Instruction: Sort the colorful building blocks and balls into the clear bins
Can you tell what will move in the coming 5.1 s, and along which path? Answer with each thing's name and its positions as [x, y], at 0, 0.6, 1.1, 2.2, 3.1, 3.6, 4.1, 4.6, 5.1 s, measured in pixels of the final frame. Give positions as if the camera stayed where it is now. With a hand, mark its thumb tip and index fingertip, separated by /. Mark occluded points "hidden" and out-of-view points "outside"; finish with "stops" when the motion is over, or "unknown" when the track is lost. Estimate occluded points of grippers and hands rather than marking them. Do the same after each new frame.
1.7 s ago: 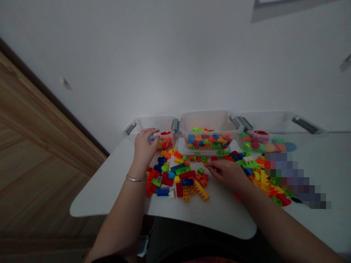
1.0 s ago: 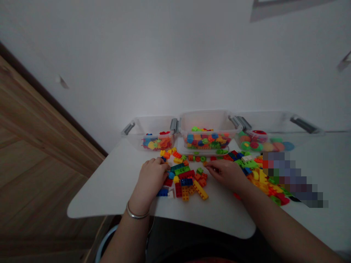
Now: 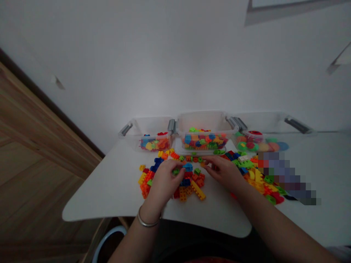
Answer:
light blue round toy piece: [188, 167] [214, 154] [268, 127] hidden hidden hidden hidden hidden hidden
small yellow toy piece: [174, 180] [174, 180] [174, 180] [174, 180] [174, 180] [176, 177] [186, 168] [201, 169] [265, 130]
left hand: [182, 168]/[184, 167] [187, 171]/[188, 167] [177, 171]/[178, 168] [177, 175]/[177, 171] [169, 179]/[172, 178] [173, 178]/[174, 177] [182, 172]/[183, 170] [190, 174]/[190, 170] [170, 169]/[170, 165]
right hand: [206, 166]/[201, 160] [216, 158]/[216, 151] [264, 132]/[269, 128] [219, 155]/[215, 152] [199, 179]/[195, 178] [201, 176]/[197, 176] [201, 172]/[197, 166] [204, 170]/[203, 167] [264, 132]/[268, 131]

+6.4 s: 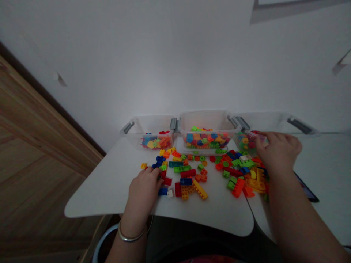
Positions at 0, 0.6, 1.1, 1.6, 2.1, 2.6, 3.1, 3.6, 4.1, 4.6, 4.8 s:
small whitish toy piece: hidden hidden [193, 163] [196, 166] [272, 131] [265, 131] hidden hidden hidden hidden hidden
left hand: [160, 179]/[160, 177] [166, 171]/[170, 170] [198, 173]/[195, 160] [194, 172]/[197, 163] [186, 169]/[187, 161] [186, 169]/[188, 165] [186, 169]/[188, 167] [185, 169]/[188, 167] [186, 167]/[188, 167] [187, 167]/[189, 166] [191, 170]/[193, 168]
right hand: [257, 137]/[261, 134] [238, 145]/[240, 134] [200, 175]/[197, 170] [205, 167]/[204, 165] [267, 132]/[270, 130] [264, 132]/[265, 130] [257, 135]/[263, 128] [197, 172]/[186, 169] [199, 170]/[193, 167] [201, 166]/[196, 164] [201, 165]/[198, 164]

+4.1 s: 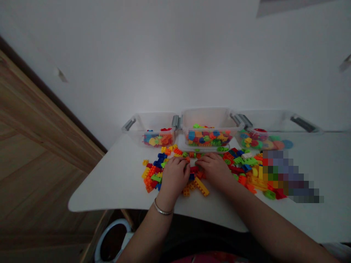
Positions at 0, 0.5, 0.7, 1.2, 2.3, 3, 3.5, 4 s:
small green ring piece: [199, 155] [199, 155] [199, 155] [199, 155] [201, 161] [157, 128] hidden hidden
left hand: [188, 164]/[190, 164] [189, 164]/[191, 163] [193, 167]/[195, 165] [197, 169]/[196, 166] [201, 164]/[203, 164] [157, 130]/[156, 129] [159, 132]/[159, 130] [189, 153]/[189, 149]
right hand: [200, 167]/[195, 165] [203, 163]/[198, 161] [203, 162]/[200, 162] [203, 161]/[201, 159] [202, 164]/[199, 159] [204, 164]/[200, 155] [205, 163]/[200, 153] [206, 163]/[202, 152]

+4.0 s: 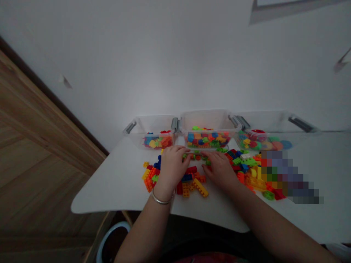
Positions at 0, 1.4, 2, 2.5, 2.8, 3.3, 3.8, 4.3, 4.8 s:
small green ring piece: [185, 156] hidden hidden hidden hidden [177, 136] [157, 131] hidden hidden
left hand: [188, 154]/[188, 151] [190, 161]/[189, 160] [190, 165]/[190, 164] [189, 163]/[190, 160] [190, 163]/[192, 161] [178, 139]/[176, 135] [158, 133]/[156, 129] [159, 133]/[157, 129] [192, 157]/[194, 155]

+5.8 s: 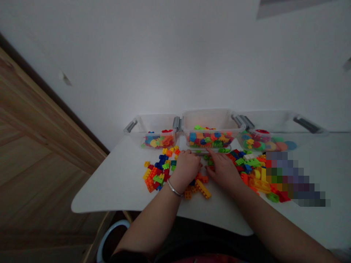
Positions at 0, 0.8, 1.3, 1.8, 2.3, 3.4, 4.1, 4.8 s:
small orange toy piece: hidden hidden [195, 145] [155, 129] hidden hidden hidden hidden
left hand: [200, 164]/[197, 163] [197, 161]/[196, 163] [195, 148]/[196, 141] [156, 129]/[156, 126] [159, 133]/[161, 131] [195, 156]/[200, 150] [195, 155]/[200, 155] [195, 154]/[197, 154]
right hand: [209, 165]/[206, 148] [209, 165]/[205, 150] [208, 165]/[206, 150] [208, 165]/[206, 149] [208, 165]/[206, 149] [208, 165]/[205, 161] stops

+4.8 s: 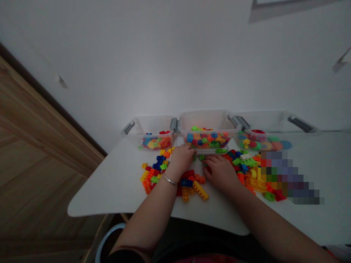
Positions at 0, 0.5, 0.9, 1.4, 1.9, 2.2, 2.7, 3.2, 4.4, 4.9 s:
small green ring piece: [194, 157] [193, 159] [193, 160] [171, 132] [152, 132] hidden hidden hidden hidden hidden
left hand: [192, 155]/[194, 155] [192, 161]/[192, 159] [192, 162]/[193, 159] [172, 135]/[169, 131] [153, 135]/[150, 130] [153, 135]/[149, 130] [177, 148]/[179, 143] [192, 161]/[196, 159] [200, 165]/[202, 161] [200, 162]/[200, 158]

